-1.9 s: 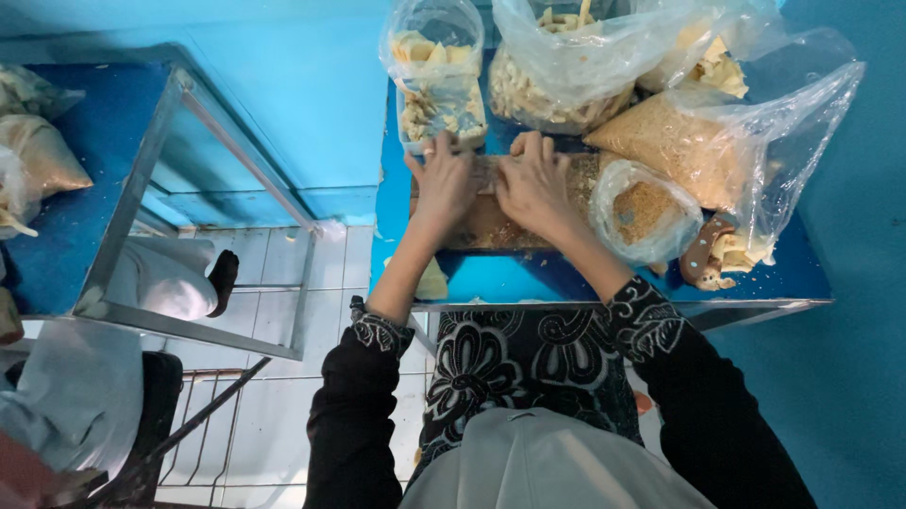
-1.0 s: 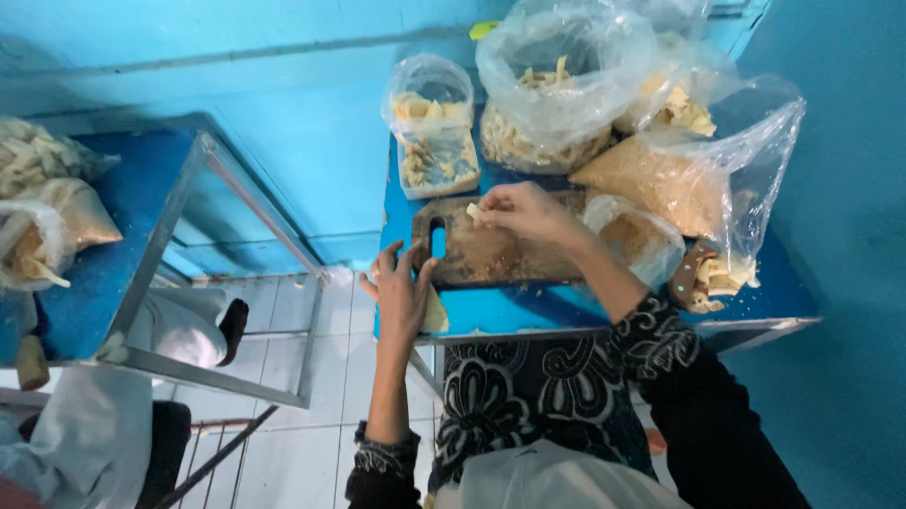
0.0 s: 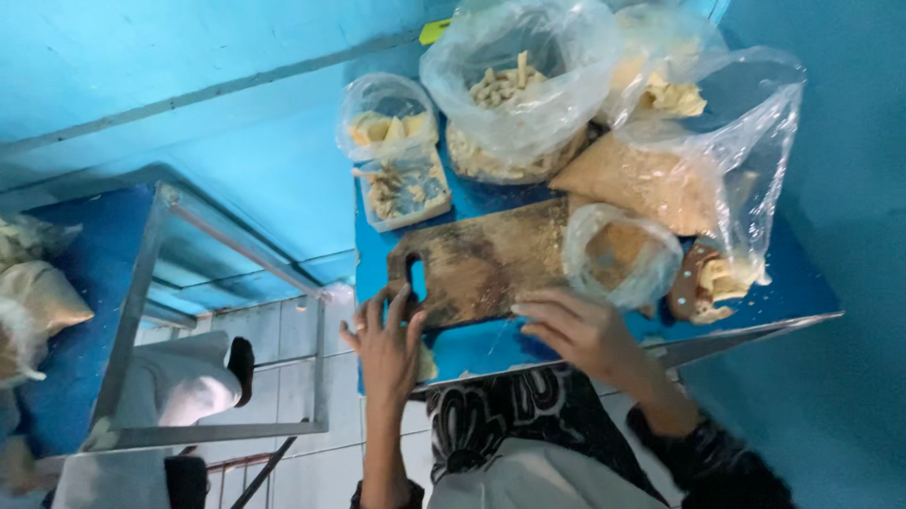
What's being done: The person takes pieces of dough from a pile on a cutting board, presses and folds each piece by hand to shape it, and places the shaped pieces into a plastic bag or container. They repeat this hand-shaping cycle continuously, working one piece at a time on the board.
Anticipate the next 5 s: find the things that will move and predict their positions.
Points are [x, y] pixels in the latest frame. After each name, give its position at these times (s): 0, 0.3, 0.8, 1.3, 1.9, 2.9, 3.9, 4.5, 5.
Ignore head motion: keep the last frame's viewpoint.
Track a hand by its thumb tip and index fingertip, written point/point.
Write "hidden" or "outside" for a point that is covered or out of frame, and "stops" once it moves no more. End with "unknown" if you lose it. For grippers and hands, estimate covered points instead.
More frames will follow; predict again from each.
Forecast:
stack of pale yellow dough sheets: [426, 363] [426, 363] [426, 363] [414, 352] [481, 295] [479, 303] [469, 312] [464, 306] [429, 323]
thin pale yellow dough sheet: hidden hidden hidden hidden hidden hidden [503, 294] [475, 301] [475, 271]
left hand: [423, 315]/[405, 289] [410, 325]/[394, 295] [380, 337]/[361, 313] [401, 352]/[391, 340] [412, 308]/[402, 290] [456, 297]/[464, 287] [471, 315]/[450, 287] [477, 319]/[461, 300] [423, 322]/[403, 307]
right hand: [525, 334]/[519, 312] [532, 341]/[527, 324] [555, 328]/[552, 311] [454, 350]/[435, 300] [488, 304]/[482, 272] [490, 315]/[493, 286] [519, 286]/[505, 285] [487, 318]/[488, 298] [482, 284]/[485, 268]

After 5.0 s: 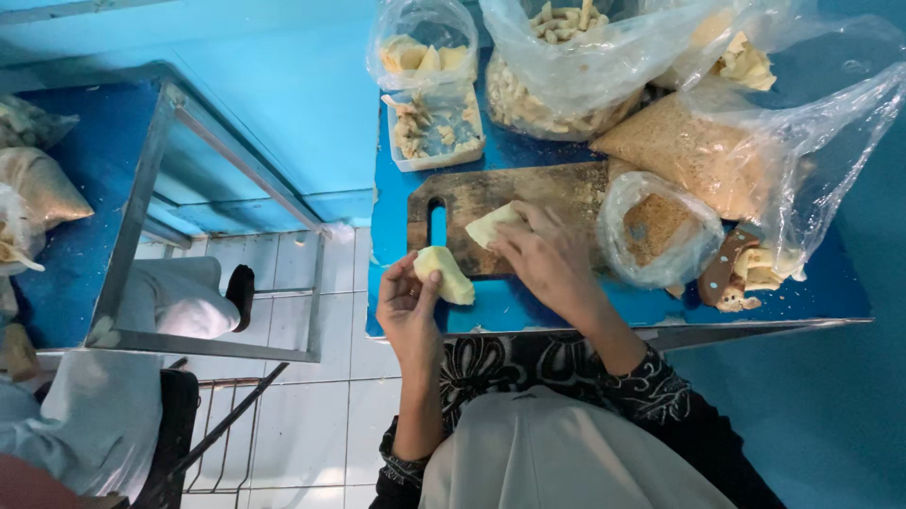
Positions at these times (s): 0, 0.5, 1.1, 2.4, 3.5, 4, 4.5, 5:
stack of pale yellow dough sheets: [444, 274] [485, 274] [488, 277] [418, 285] [477, 286] [459, 286] [440, 289] [421, 290]
thin pale yellow dough sheet: hidden hidden hidden hidden hidden [503, 274] [492, 247] [504, 257]
left hand: [433, 272]/[414, 255] [463, 274]/[455, 247] [485, 279]/[464, 249] [400, 285]/[389, 271] [470, 285]/[456, 263] [451, 288]/[436, 268] [432, 285]/[419, 262] [486, 269]/[488, 252]
right hand: [499, 242]/[505, 226] [498, 268]/[496, 257] [506, 278]/[502, 264] [507, 260]/[506, 252] [497, 284]/[493, 275] [526, 267]/[521, 263] [493, 272]/[498, 263] [513, 248]/[514, 237]

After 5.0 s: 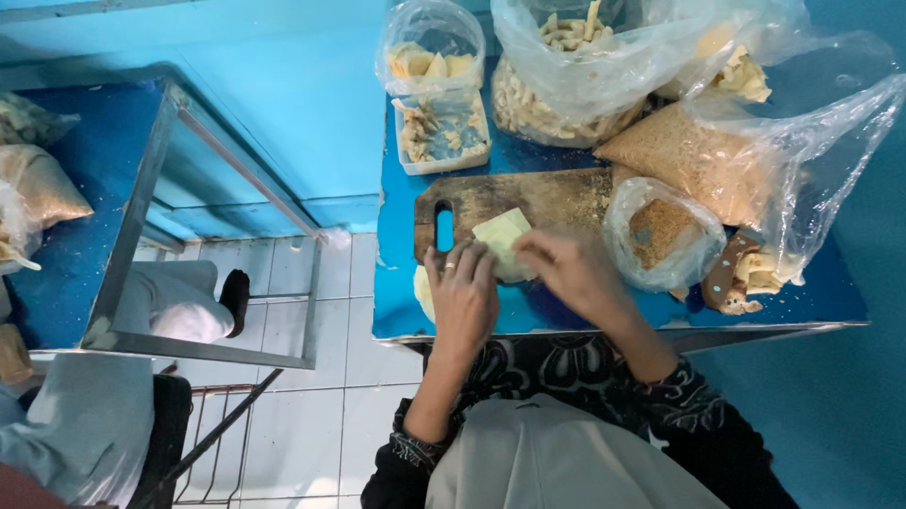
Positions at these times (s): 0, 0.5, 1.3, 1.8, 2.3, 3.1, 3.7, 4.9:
left hand: [488, 273]/[491, 256] [494, 278]/[497, 258] [497, 278]/[499, 261] [497, 277]/[499, 259] [492, 276]/[495, 257] [494, 280]/[496, 266] [493, 275]/[494, 261] [467, 270]/[459, 259]
right hand: [517, 252]/[518, 241] [483, 137]/[459, 127] [472, 117]/[461, 118] [476, 123]/[474, 125] [530, 227]/[515, 225] [541, 242]/[494, 234] [518, 173]/[484, 138] [638, 243]/[641, 229]

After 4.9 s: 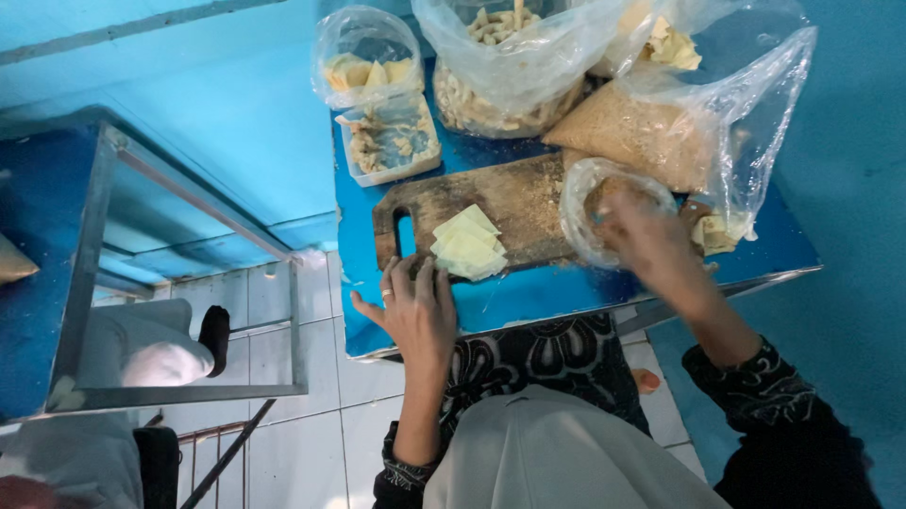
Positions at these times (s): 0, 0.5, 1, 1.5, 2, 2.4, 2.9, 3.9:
left hand: [440, 273]/[431, 264] [444, 269]/[440, 266] [452, 268]/[449, 269] [463, 265]/[457, 252] [467, 268]/[462, 262] [464, 288]/[461, 269] [468, 253]/[460, 253] [459, 259]/[454, 258]
right hand: [601, 222]/[602, 208] [466, 263]/[459, 239] [507, 278]/[507, 226] [500, 259]/[499, 236] [490, 262]/[490, 244] [490, 289]/[485, 258] [484, 254]/[496, 239] [481, 252]/[486, 240]

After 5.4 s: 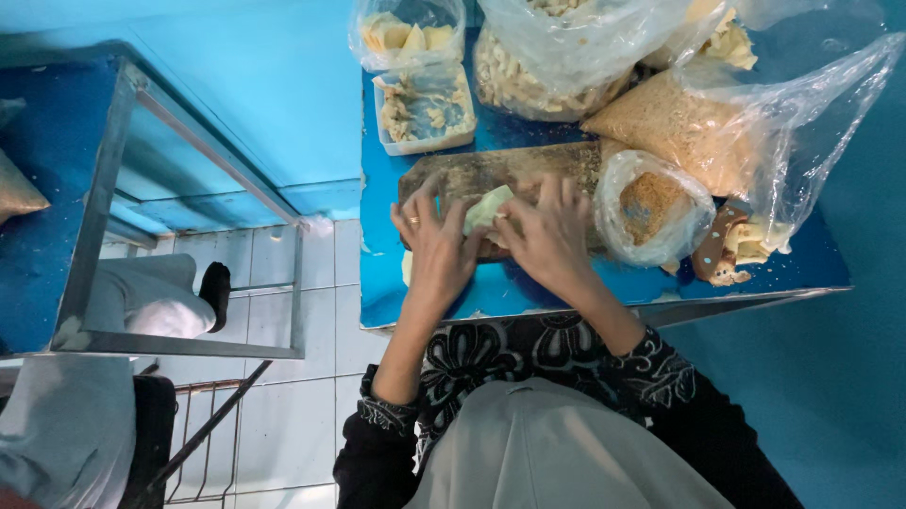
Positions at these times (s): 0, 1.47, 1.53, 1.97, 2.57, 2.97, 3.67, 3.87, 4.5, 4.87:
left hand: [479, 233]/[470, 205] [483, 240]/[478, 237] [486, 243]/[479, 241] [496, 255]/[487, 249] [473, 251]/[462, 249] [477, 249]/[469, 247] [490, 241]/[485, 227] [488, 243]/[484, 228] [482, 250]/[479, 243] [489, 248]/[479, 239]
right hand: [497, 223]/[506, 213] outside outside [624, 223]/[631, 190] [548, 220]/[565, 202] [512, 236]/[520, 213] [526, 240]/[533, 219] [519, 240]/[525, 224] [517, 264]/[516, 238] [512, 234]/[517, 224]

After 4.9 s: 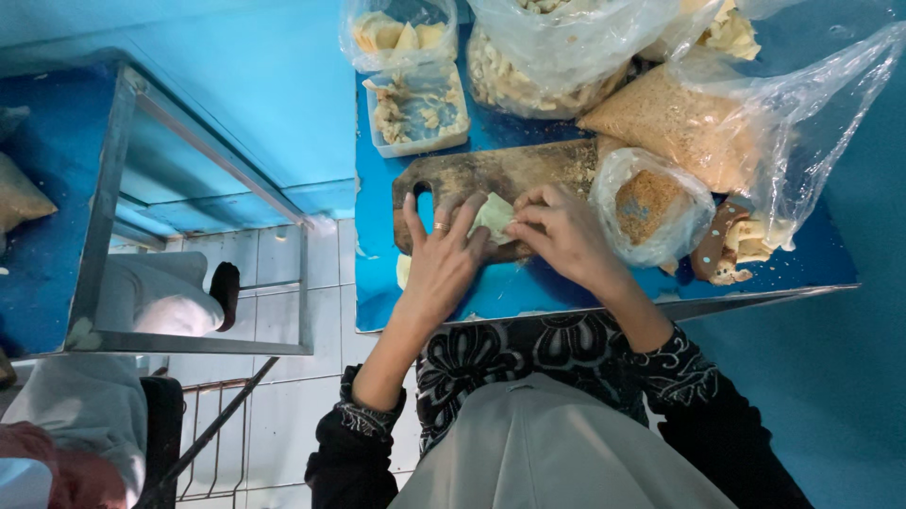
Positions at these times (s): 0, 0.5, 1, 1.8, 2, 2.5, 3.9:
thin pale yellow dough sheet: [494, 219] [494, 210] [494, 210] [497, 209] [496, 204] stops
left hand: [488, 248]/[477, 238] [486, 230]/[479, 220] [485, 235]/[478, 228] [488, 222]/[478, 216] [488, 222]/[479, 215] [490, 223]/[482, 199] [482, 211]/[480, 195]
right hand: [511, 233]/[515, 223] [505, 230]/[514, 216] [512, 237]/[514, 222] [505, 235]/[514, 217] [504, 228]/[514, 217] [508, 224]/[517, 208] [504, 208]/[514, 192]

